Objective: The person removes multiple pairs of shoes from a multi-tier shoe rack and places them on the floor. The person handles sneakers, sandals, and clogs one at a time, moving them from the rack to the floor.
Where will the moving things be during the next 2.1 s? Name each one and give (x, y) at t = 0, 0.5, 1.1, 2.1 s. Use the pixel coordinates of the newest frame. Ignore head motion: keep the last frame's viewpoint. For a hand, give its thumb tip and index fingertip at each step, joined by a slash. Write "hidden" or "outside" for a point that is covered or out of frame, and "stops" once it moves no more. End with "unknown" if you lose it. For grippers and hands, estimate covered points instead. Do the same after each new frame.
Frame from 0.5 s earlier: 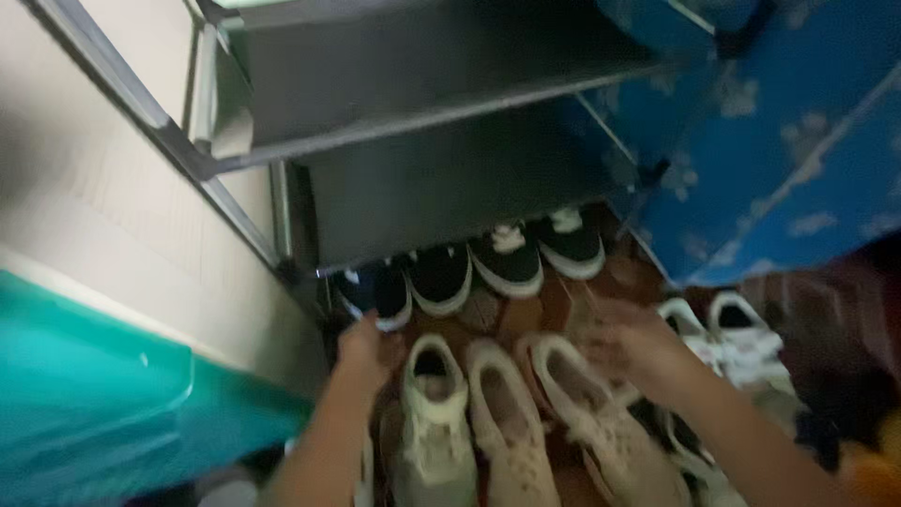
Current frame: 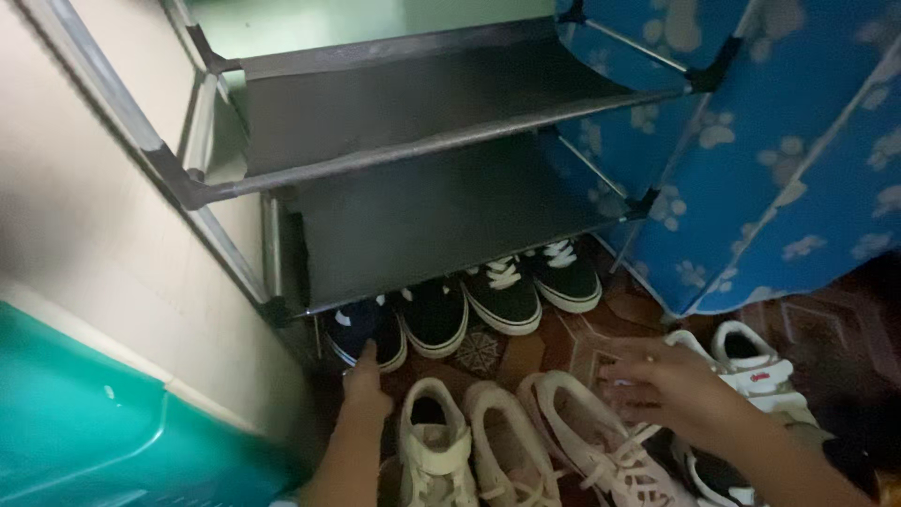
black sneaker with white stripe: (365, 332) (381, 320) (412, 337) (645, 331)
black sneaker with white stripe: (434, 317) (434, 317) (434, 317) (436, 286)
left hand: (367, 341)/(368, 365) (387, 335)/(402, 340) (444, 368)/(463, 380) (426, 304)/(429, 314)
right hand: (613, 357)/(603, 350) (554, 373)/(546, 388) (461, 349)/(470, 391) (746, 336)/(744, 373)

